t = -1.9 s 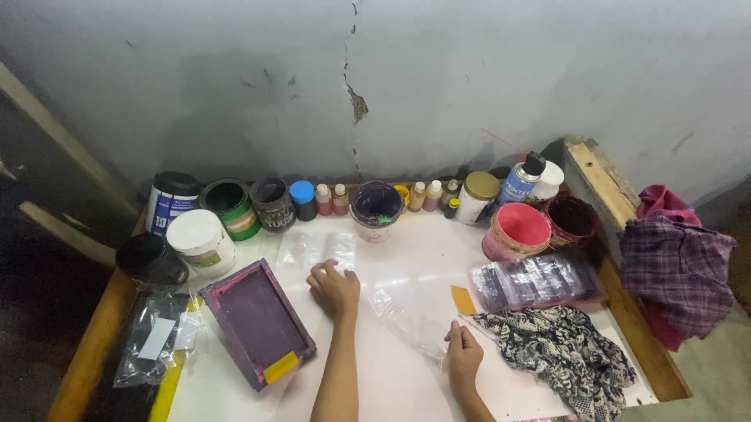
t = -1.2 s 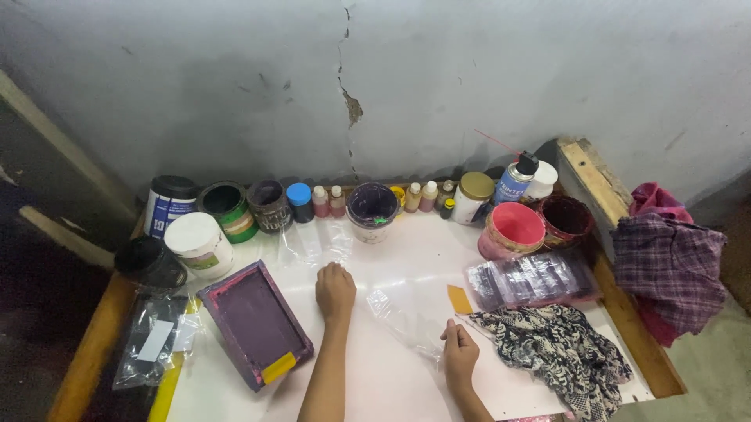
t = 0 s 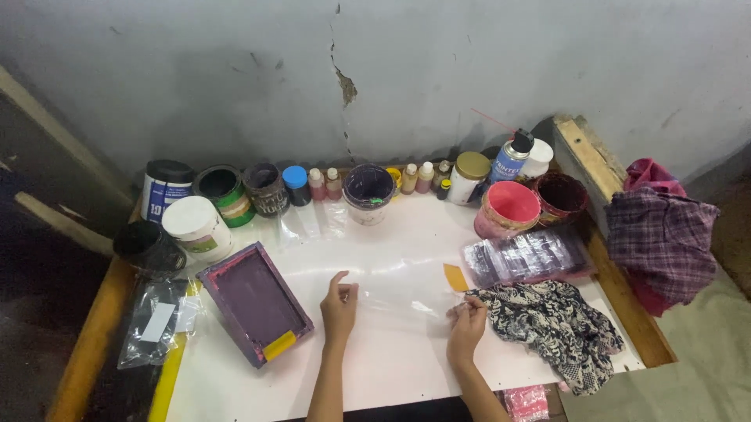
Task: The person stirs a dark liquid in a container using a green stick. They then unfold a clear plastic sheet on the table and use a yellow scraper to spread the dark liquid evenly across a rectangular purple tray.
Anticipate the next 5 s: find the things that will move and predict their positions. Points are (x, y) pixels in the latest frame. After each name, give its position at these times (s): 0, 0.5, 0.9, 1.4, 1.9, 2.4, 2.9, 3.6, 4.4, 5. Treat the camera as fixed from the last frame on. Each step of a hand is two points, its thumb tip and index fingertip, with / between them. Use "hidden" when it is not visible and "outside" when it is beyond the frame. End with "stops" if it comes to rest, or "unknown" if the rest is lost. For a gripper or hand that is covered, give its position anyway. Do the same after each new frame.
long clear plastic sheet: (406, 302) (398, 289) (395, 283) (390, 282) (385, 267) (385, 267) (383, 268) stops
left hand: (354, 287)/(348, 273) (338, 290)/(348, 284) (337, 302)/(342, 277) (335, 286)/(335, 286) (329, 267)/(318, 263) (334, 282)/(337, 274) (354, 278)/(351, 269) (356, 285)/(354, 274) (360, 287)/(354, 273) (371, 289)/(354, 270)
right hand: (465, 305)/(466, 299) (459, 303)/(454, 288) (460, 293)/(455, 279) (453, 287)/(451, 284) (438, 263)/(452, 250) (444, 268)/(441, 257) (427, 269)/(428, 258) (431, 282)/(435, 269) (422, 280)/(433, 265) (418, 280)/(430, 265)

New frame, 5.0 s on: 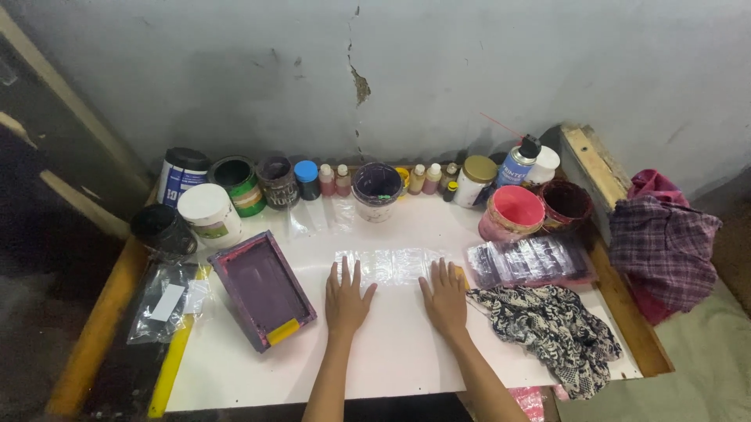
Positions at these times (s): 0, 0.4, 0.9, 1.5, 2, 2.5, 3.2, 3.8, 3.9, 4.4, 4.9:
rectangular purple tray: (262, 290) (262, 290) (262, 290) (262, 290) (262, 290) (264, 290) (419, 268) (440, 262) stops
yellow scraper: (283, 332) (283, 332) (283, 332) (283, 332) (283, 332) (284, 332) (425, 309) (443, 296) stops
left hand: (374, 284)/(359, 264) (376, 285)/(363, 267) (371, 286)/(358, 264) (368, 291)/(371, 281) (269, 317)/(252, 308) (252, 325)/(240, 316) (399, 287)/(395, 279) (419, 286)/(414, 271) stops
right hand: (421, 277)/(433, 264) (421, 280)/(435, 264) (422, 284)/(439, 265) (423, 283)/(438, 263) (380, 302)/(378, 290) (313, 316)/(303, 302) (463, 303)/(455, 291) (483, 295)/(471, 296) (483, 294)/(472, 292) (484, 297)/(488, 286) (368, 202)/(375, 193)

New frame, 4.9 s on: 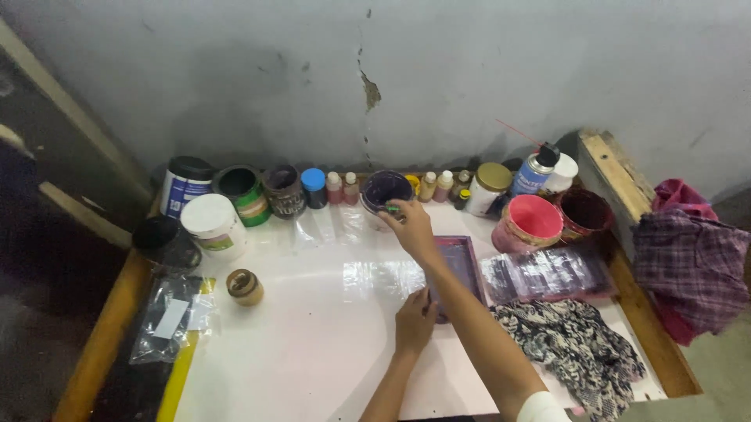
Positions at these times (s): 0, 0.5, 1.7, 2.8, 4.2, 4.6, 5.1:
yellow scraper: (459, 313) (459, 313) (459, 313) (459, 313) (458, 314) (458, 296) (449, 257)
green stirring stick: (392, 210) (422, 208) (492, 318) (498, 289) (402, 206) stops
left hand: (432, 304)/(428, 285) (430, 302)/(425, 284) (457, 324)/(435, 284) (460, 321)/(432, 284) (461, 328)/(434, 273) (472, 325)/(435, 272) (471, 322)/(432, 270)
right hand: (379, 213)/(386, 203) (423, 211)/(422, 208) (496, 328)/(495, 320) (509, 293)/(505, 288) (456, 317)/(450, 310) (455, 297)/(451, 296) (449, 257)/(442, 252)

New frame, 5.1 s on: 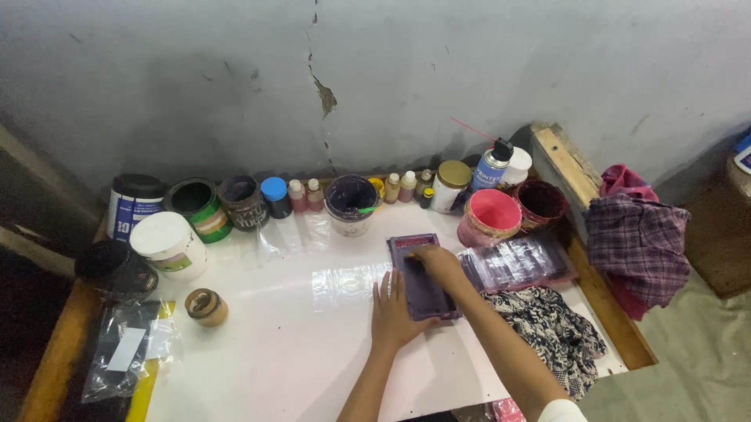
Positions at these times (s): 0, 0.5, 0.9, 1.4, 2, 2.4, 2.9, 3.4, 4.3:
yellow scraper: (417, 257) (419, 273) (425, 293) (428, 281) (417, 258) (419, 272) (426, 300) (425, 280) (429, 292)
right hand: (416, 256)/(410, 252) (422, 276)/(414, 274) (428, 298)/(421, 294) (434, 286)/(422, 281) (418, 257)/(411, 257) (424, 276)/(414, 271) (430, 304)/(422, 302) (428, 283)/(420, 280) (438, 297)/(424, 291)

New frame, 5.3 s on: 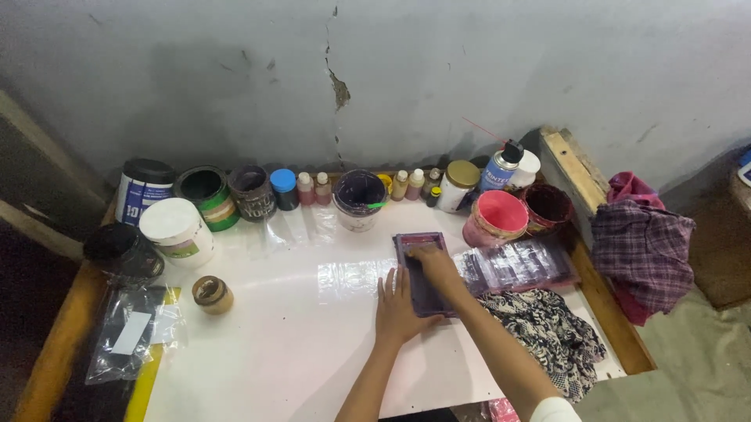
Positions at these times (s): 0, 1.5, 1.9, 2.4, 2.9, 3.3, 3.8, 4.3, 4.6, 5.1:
yellow scraper: (415, 254) (425, 254) (433, 280) (440, 295) (427, 269) (430, 275) (424, 268) (434, 253) (421, 264) (425, 252)
right hand: (415, 254)/(407, 253) (428, 258)/(418, 250) (436, 292)/(428, 277) (443, 298)/(439, 300) (429, 273)/(430, 280) (423, 274)/(430, 287) (426, 271)/(424, 273) (435, 255)/(435, 254) (423, 269)/(421, 268) (428, 254)/(420, 249)

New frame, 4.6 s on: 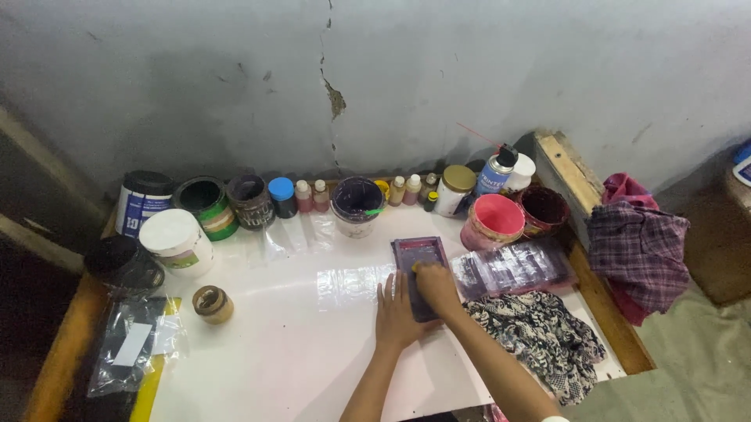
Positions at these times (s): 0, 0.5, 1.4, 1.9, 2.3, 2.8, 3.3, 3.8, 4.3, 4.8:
yellow scraper: (419, 268) (422, 256) (419, 286) (431, 303) (425, 253) (432, 283) (438, 307) (438, 307) (440, 284) (424, 281)
left hand: (445, 323)/(403, 273) (447, 322)/(403, 272) (443, 319)/(405, 271) (445, 321)/(407, 274) (449, 321)/(407, 273) (447, 322)/(407, 275) (446, 323)/(408, 274) (413, 282)/(410, 262) stops
right hand: (422, 273)/(419, 272) (426, 258)/(418, 253) (427, 294)/(413, 283) (440, 302)/(431, 300) (428, 252)/(416, 252) (437, 286)/(427, 282) (440, 312)/(435, 307) (442, 308)/(436, 308) (441, 284)/(439, 283) (425, 282)/(424, 284)

